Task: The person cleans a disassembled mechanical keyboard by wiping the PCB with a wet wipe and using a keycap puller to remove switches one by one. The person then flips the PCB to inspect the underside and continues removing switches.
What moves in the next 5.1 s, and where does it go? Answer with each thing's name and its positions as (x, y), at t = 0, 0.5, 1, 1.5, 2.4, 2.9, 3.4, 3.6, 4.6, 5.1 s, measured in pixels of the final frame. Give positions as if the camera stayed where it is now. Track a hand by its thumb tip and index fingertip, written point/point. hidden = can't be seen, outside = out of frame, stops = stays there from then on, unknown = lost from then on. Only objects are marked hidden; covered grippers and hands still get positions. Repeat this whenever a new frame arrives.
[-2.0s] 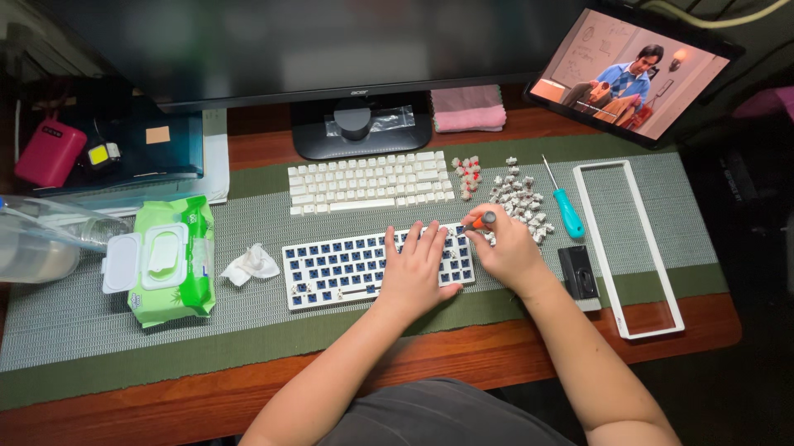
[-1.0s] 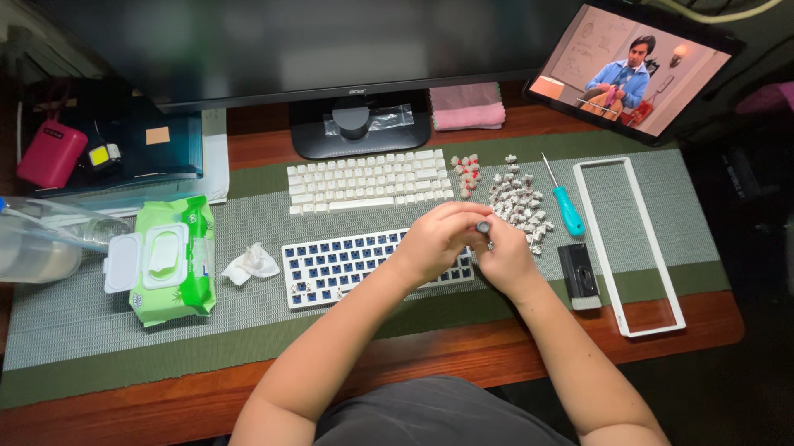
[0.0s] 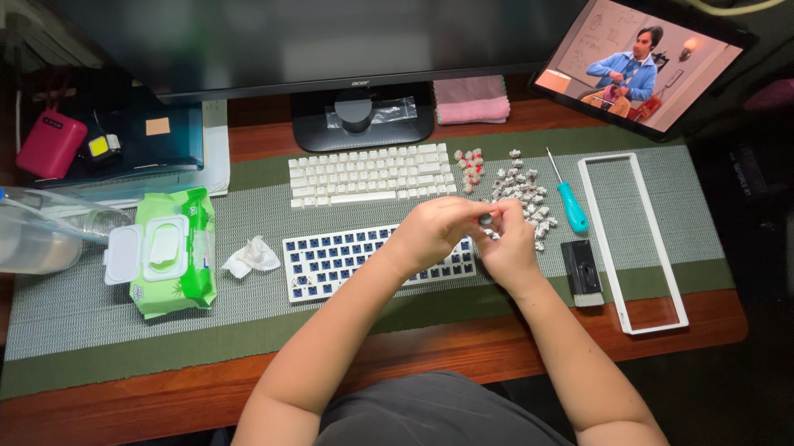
orange and gray precision screwdriver: (484, 221) (479, 215) (485, 218) (487, 223) (487, 219) (488, 216) (488, 213) (491, 214) (497, 216) (531, 219)
left hand: (472, 229)/(496, 206) (477, 223)/(487, 200) (486, 234)/(492, 210) (479, 234)/(502, 211) (472, 230)/(506, 219) (494, 237)/(509, 205) (486, 227)/(500, 193) (482, 222)/(503, 201) (458, 228)/(458, 224) (456, 227)/(451, 221)
right hand: (469, 225)/(489, 214) (468, 230)/(482, 221) (479, 226)/(479, 217) (477, 225)/(471, 217) (475, 226)/(471, 216) (475, 220)/(481, 211) (477, 225)/(479, 216) (482, 225)/(489, 205) (484, 224)/(490, 211) (509, 226)/(516, 214)

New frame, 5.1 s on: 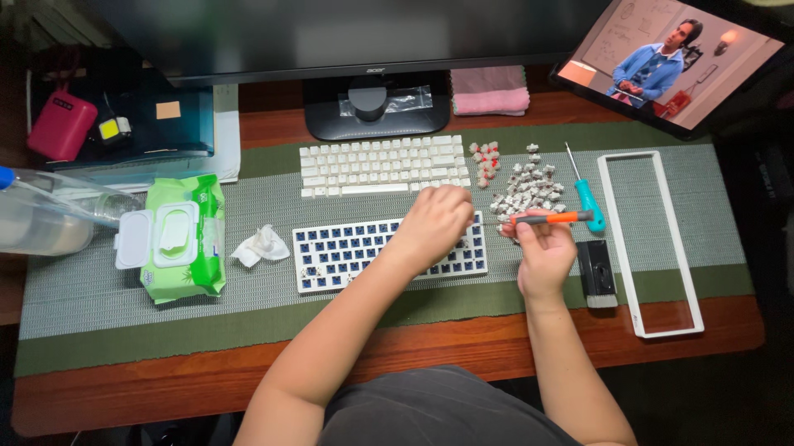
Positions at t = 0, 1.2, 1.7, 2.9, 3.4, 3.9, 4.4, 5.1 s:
orange and gray precision screwdriver: (546, 218) (492, 204) (502, 216) (439, 212) (427, 218) (421, 213) hidden hidden
left hand: (468, 224)/(463, 217) (283, 179)/(283, 179) (284, 194)/(292, 181) (367, 264)/(342, 230) (367, 264)/(341, 230) (364, 251)/(346, 218) (416, 231)/(429, 212) (405, 230)/(429, 209)
right hand: (522, 224)/(530, 212) (476, 218)/(477, 205) (478, 219)/(485, 204) (429, 216)/(427, 210) (411, 223)/(417, 220) (413, 225)/(408, 217) (417, 236)/(413, 227) (418, 222)/(417, 216)

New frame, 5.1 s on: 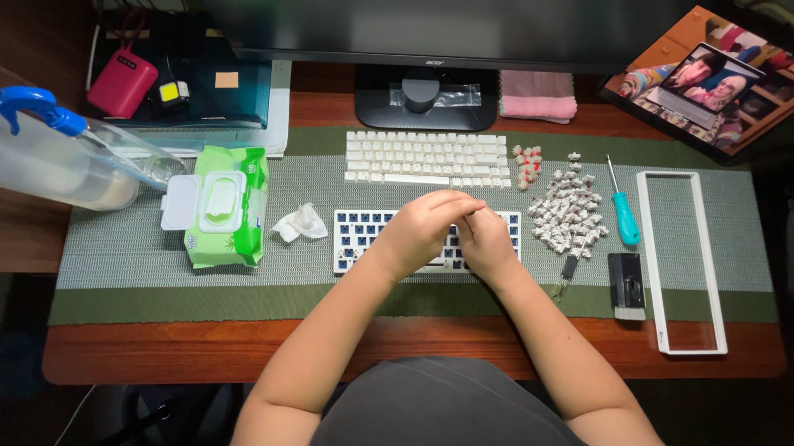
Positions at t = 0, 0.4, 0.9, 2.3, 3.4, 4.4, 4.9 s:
orange and gray precision screwdriver: hidden (466, 206) (460, 204) (474, 197) (494, 197) (440, 192) (388, 198)
left hand: (450, 220)/(479, 201) (466, 211)/(462, 197) (459, 212)/(468, 195) (439, 216)/(450, 201) (329, 160)/(329, 160) (328, 223)/(329, 200) (362, 243)/(327, 204)
right hand: (455, 216)/(455, 209) (454, 221)/(457, 209) (447, 218)/(449, 198) (463, 214)/(464, 192) (477, 212)/(483, 191) (427, 207)/(427, 192) (378, 210)/(376, 200)

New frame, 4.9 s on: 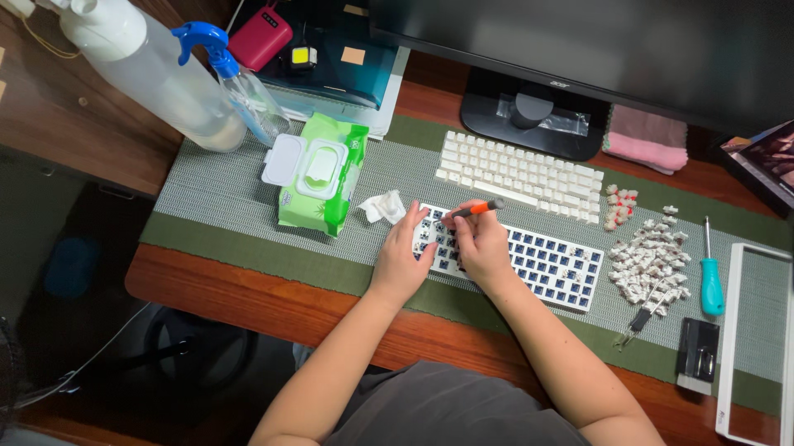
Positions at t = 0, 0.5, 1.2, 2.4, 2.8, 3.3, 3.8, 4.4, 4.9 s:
orange and gray precision screwdriver: (473, 209) (476, 210) (441, 206) hidden hidden (439, 206) (435, 209) (439, 205) (449, 201)
crumpled white wet wipe: (382, 207) (382, 207) (378, 192) (373, 185) stops
left hand: (436, 246)/(415, 200) (433, 245)/(418, 203) (420, 225)/(430, 189) (441, 223)/(444, 211) (443, 224)/(452, 204) (452, 209)/(440, 197) (451, 212)/(446, 195) (449, 218)/(444, 188) (427, 226)/(426, 217)
right hand: (460, 219)/(461, 208) (462, 219)/(463, 209) (445, 219)/(442, 213) (436, 225)/(438, 201) (446, 219)/(438, 202) (435, 219)/(436, 202) (434, 222)/(437, 208) (438, 221)/(432, 205) (445, 215)/(444, 197)

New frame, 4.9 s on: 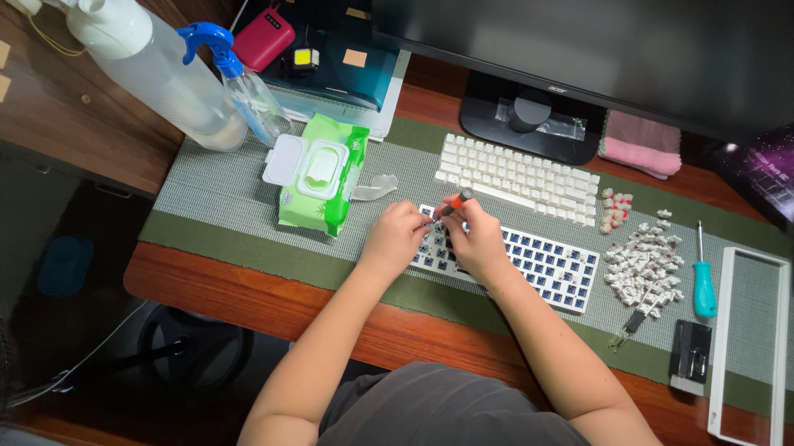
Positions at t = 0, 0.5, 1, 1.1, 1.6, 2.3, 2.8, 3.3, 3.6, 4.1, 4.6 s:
orange and gray precision screwdriver: (450, 204) (464, 207) (507, 193) (514, 194) (539, 201) (516, 218) (474, 231) (576, 259) (588, 270) (620, 291) (638, 302)
left hand: (429, 229)/(428, 221) (434, 223)/(431, 220) (432, 225)/(432, 225) (431, 224)/(432, 225) (419, 158)/(421, 161) (418, 178)/(434, 169) (433, 276)/(426, 216) (435, 277)/(428, 218) (429, 275)/(433, 239) (479, 330)/(492, 310) (483, 334)/(496, 314)
right hand: (446, 218)/(446, 201) (455, 219)/(457, 203) (487, 208)/(494, 191) (493, 210)/(501, 193) (514, 215)/(524, 197) (497, 231)/(499, 216) (459, 245)/(465, 232) (556, 266)/(567, 257) (567, 275)/(577, 265) (599, 294)/(611, 285) (613, 304)/(624, 295)

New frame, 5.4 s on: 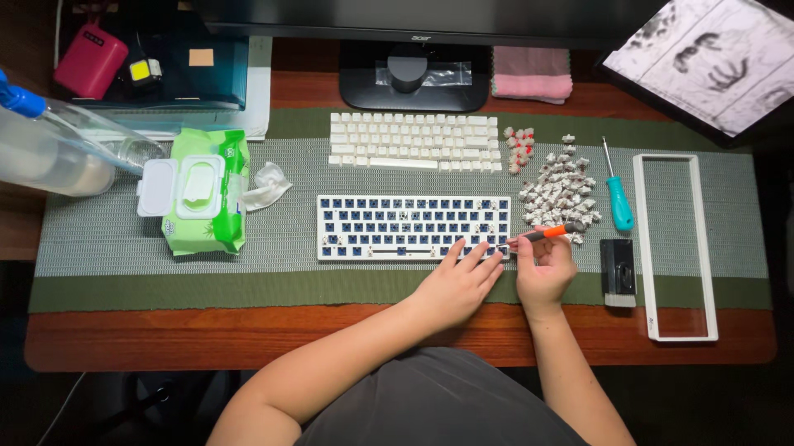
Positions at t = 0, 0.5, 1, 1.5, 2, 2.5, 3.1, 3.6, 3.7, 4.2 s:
orange and gray precision screwdriver: (543, 233) (558, 230) (548, 237) (524, 249) (534, 251) (544, 252) (538, 245) (538, 238) (535, 233) (529, 236)
left hand: (483, 289)/(496, 264) (482, 290)/(494, 262) (483, 293)/(494, 264) (482, 292)/(491, 266) (512, 259)/(551, 248) (540, 262)/(565, 245) (540, 258)/(541, 240) (535, 248)/(545, 230) (536, 250)/(544, 227) (533, 251)/(545, 237)
right hand: (524, 239)/(536, 228) (532, 234)/(544, 225) (522, 238)/(536, 232) (509, 247)/(516, 242) (521, 252)/(506, 239) (522, 248)/(526, 230) (511, 248)/(519, 243) (509, 250)/(521, 224) (502, 246)/(515, 231) (510, 248)/(520, 227)

